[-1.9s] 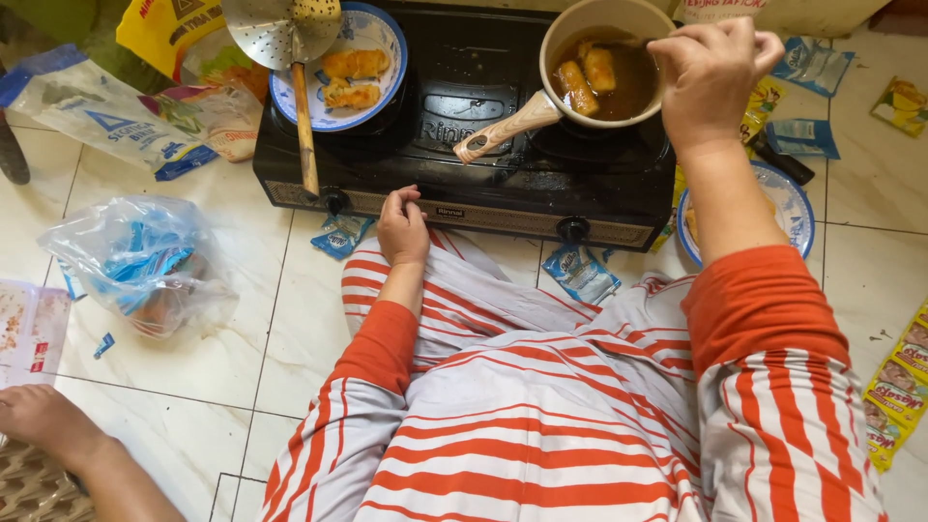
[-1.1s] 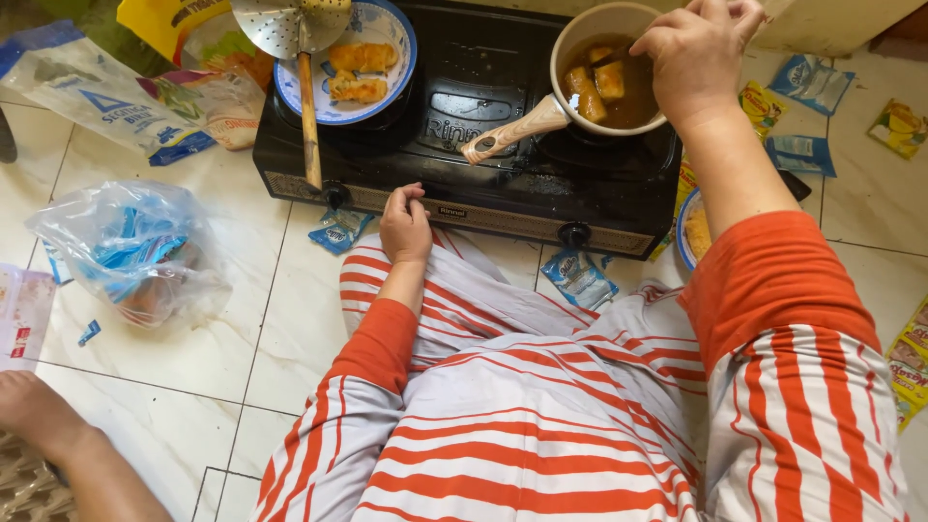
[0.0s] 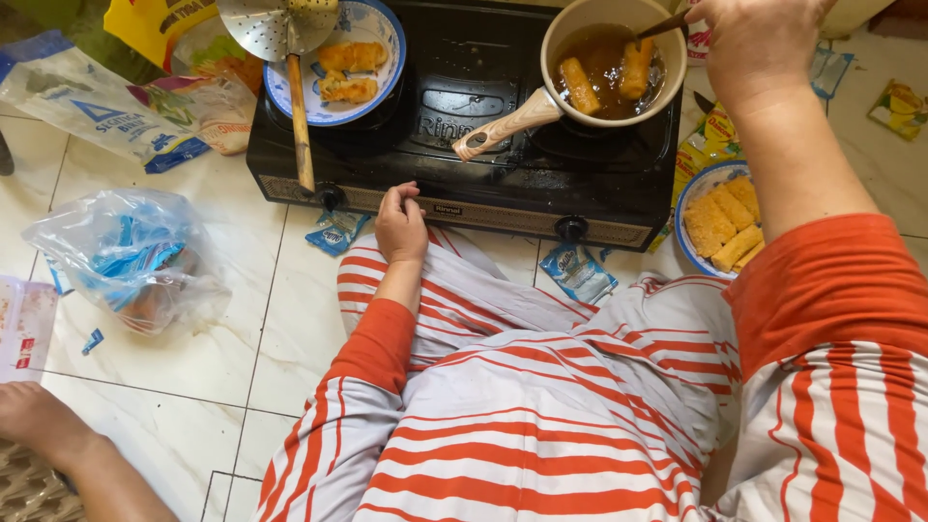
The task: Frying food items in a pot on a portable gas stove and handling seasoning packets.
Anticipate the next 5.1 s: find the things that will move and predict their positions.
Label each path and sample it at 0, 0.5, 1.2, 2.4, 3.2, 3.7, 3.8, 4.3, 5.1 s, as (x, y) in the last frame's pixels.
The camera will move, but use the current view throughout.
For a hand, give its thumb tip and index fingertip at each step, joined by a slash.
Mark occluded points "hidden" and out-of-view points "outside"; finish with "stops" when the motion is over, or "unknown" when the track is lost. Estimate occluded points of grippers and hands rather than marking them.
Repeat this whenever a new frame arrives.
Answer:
small metal spatula with dark handle: (661, 28) (696, 27) (673, 117) (684, 179) (628, 183) (627, 182) (627, 183) (612, 179) (612, 179)
right hand: (725, 11)/(698, 9) (750, 10)/(745, 6) (715, 169)/(723, 155) (725, 206)/(713, 217) (682, 205)/(686, 193) (671, 211)/(681, 190) (671, 212)/(681, 191) (670, 218)/(700, 209) (708, 245)/(733, 246)

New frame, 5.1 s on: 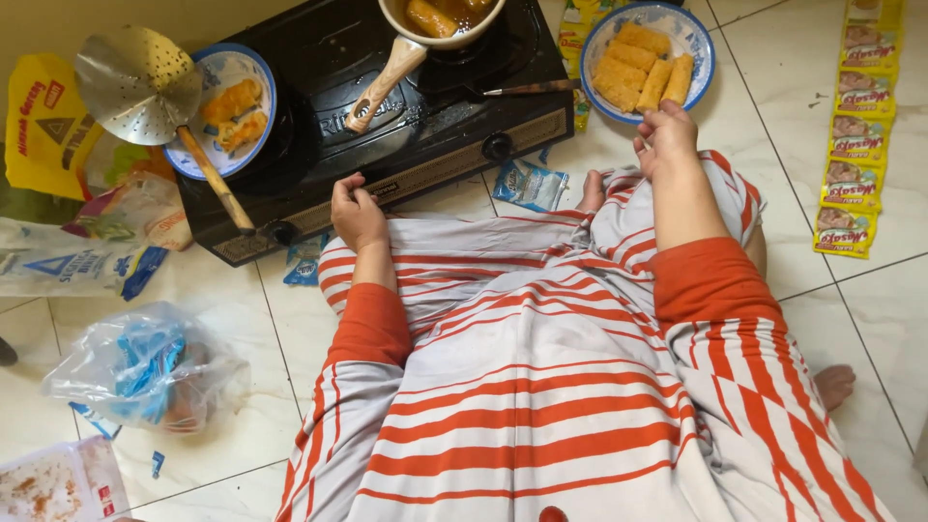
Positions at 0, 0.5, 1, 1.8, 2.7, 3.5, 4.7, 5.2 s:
strip of yellow Masako seasoning packets: (860, 123) (860, 123) (860, 123) (860, 123) (860, 123) outside (787, 170) (622, 254)
left hand: (358, 196)/(366, 188) (361, 200)/(368, 187) (363, 200)/(372, 190) (364, 204)/(369, 194) (635, 151)/(654, 93) (868, 204)/outside (711, 184)/(720, 185) (612, 268)/(625, 260)
right hand: (649, 110)/(675, 100) (672, 33)/(680, 10) outside (733, 76)/(746, 56) (883, 175)/outside (833, 255)/(898, 248) (848, 291)/(819, 268) unknown

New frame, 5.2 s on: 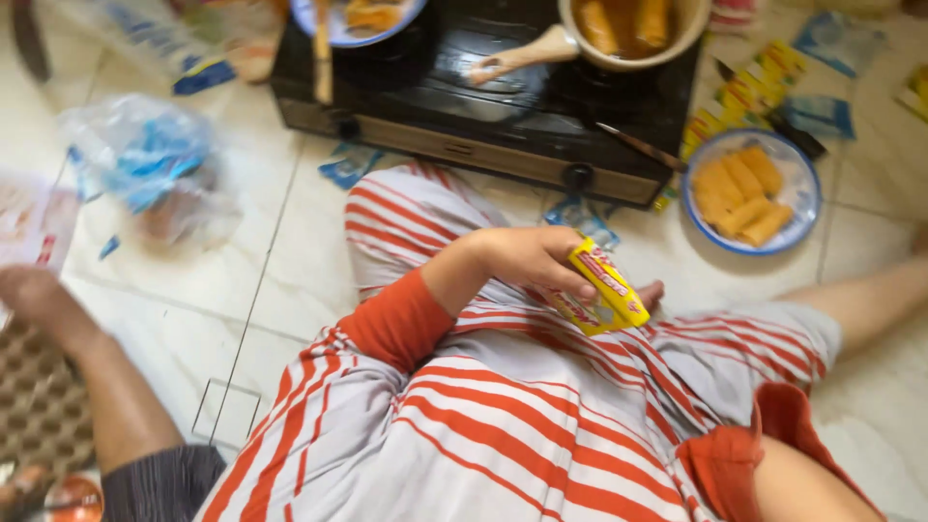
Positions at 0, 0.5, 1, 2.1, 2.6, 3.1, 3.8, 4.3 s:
strip of yellow Masako seasoning packets: (602, 286) (582, 270) (596, 254) (672, 230) (668, 231) (619, 235) (615, 260) (615, 260)
left hand: (585, 300)/(600, 299) (593, 308)/(608, 292) (591, 272)/(588, 257) (629, 249)/(635, 227) (627, 249)/(635, 214) (611, 234)/(607, 210) (432, 155)/(433, 141) (434, 148)/(441, 138)

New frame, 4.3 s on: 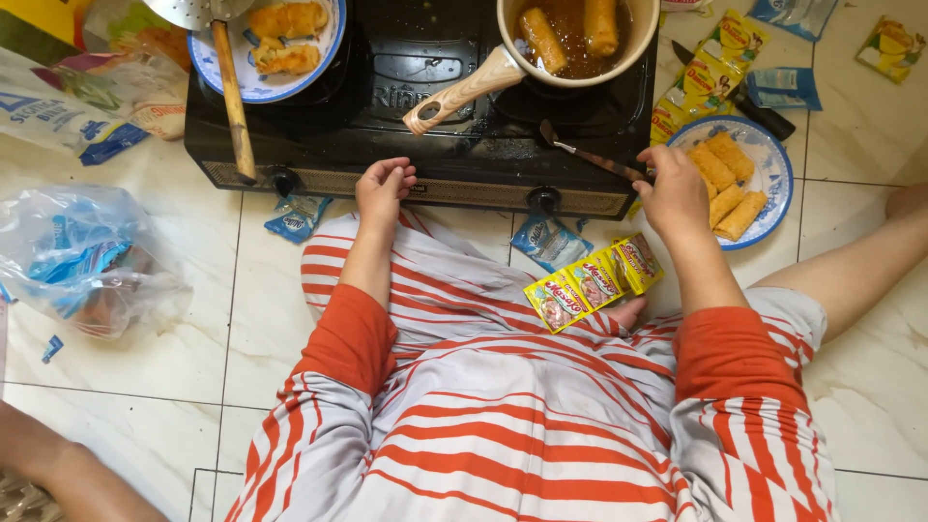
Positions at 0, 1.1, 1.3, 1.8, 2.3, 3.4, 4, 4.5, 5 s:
small metal spatula with dark handle: (594, 158) (615, 40) (603, 31) (581, 43) (575, 32) (575, 18) (576, 10) (548, 45) (550, 57)
breaded golden roll: (542, 39) (542, 39) (542, 39) (542, 39) (542, 39) (542, 39) (542, 39) (526, 54) (522, 54)
left hand: (399, 172)/(405, 161) (385, 158)/(400, 184) (375, 165)/(393, 176) (380, 178)/(394, 172) stops
right hand: (636, 188)/(641, 162) (667, 62)/(669, 34) (649, 53)/(646, 29) (620, 32)/(619, 24) (614, 28)/(616, 18) (613, 22)/(614, 7) (616, 24)/(616, 4) (581, 46)/(573, 41) (572, 67)/(566, 63)

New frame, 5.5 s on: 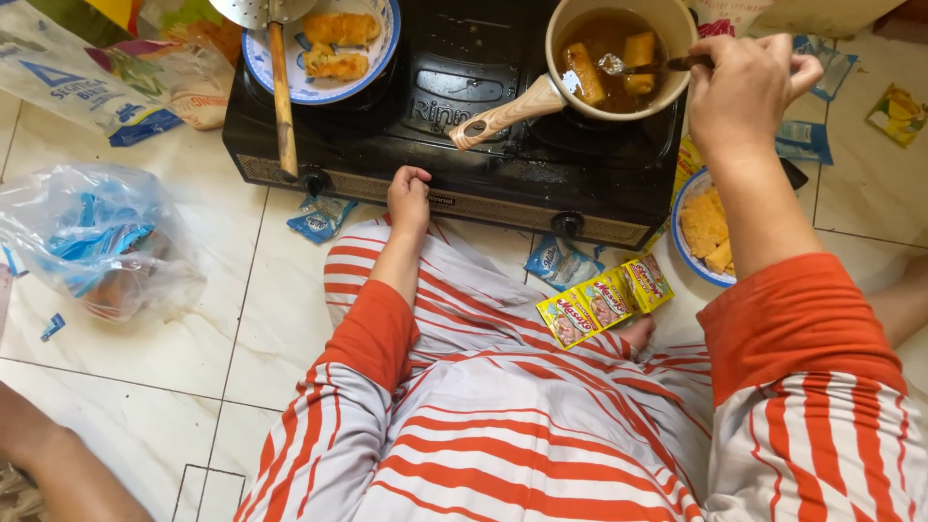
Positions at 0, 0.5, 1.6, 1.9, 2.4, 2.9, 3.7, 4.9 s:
small metal spatula with dark handle: (652, 67) (642, 59) (636, 54) (633, 48) (636, 50) (622, 84) (652, 73) (647, 56)
right hand: (697, 59)/(692, 52) (673, 56)/(673, 46) (666, 62)/(667, 46) (663, 61)/(663, 46) (674, 63)/(671, 47) (654, 107)/(646, 95) (689, 61)/(684, 59) (685, 65)/(680, 50)

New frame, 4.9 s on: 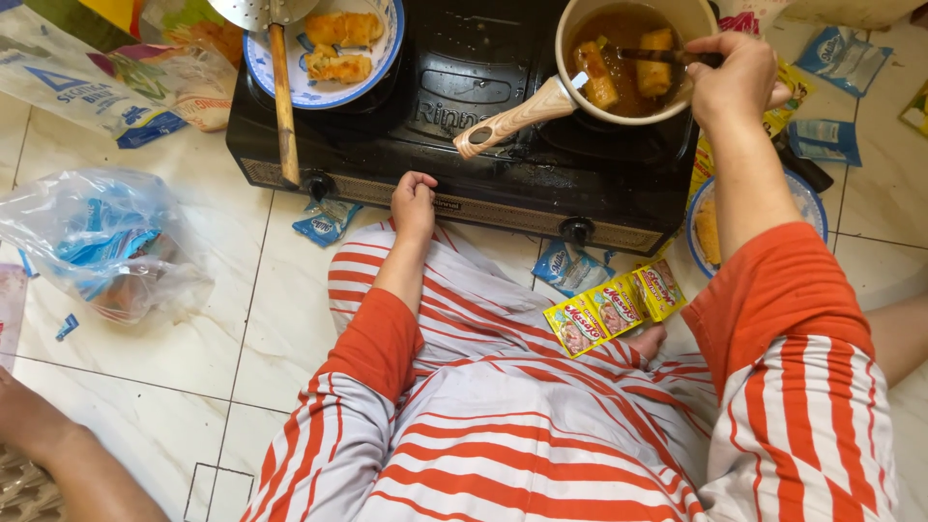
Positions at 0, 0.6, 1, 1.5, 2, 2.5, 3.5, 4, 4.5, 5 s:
small metal spatula with dark handle: (652, 55) (654, 53) (654, 50) (656, 90) (644, 93) (675, 50) (672, 17) (677, 23) (663, 40) (664, 44)
left hand: (420, 191)/(434, 185) (420, 192)/(434, 187) (421, 191)/(434, 187) (421, 192)/(433, 187) (421, 190)/(434, 185) (405, 201)/(419, 188) (387, 223)/(390, 196) (383, 219)/(386, 199) stops
right hand: (692, 64)/(687, 48) (692, 63)/(691, 44) (701, 60)/(699, 41) (700, 98)/(695, 88) (691, 120)/(672, 111) (720, 71)/(706, 60) (718, 54)/(714, 26) (717, 62)/(709, 35) (692, 60)/(687, 41) (686, 62)/(681, 45)

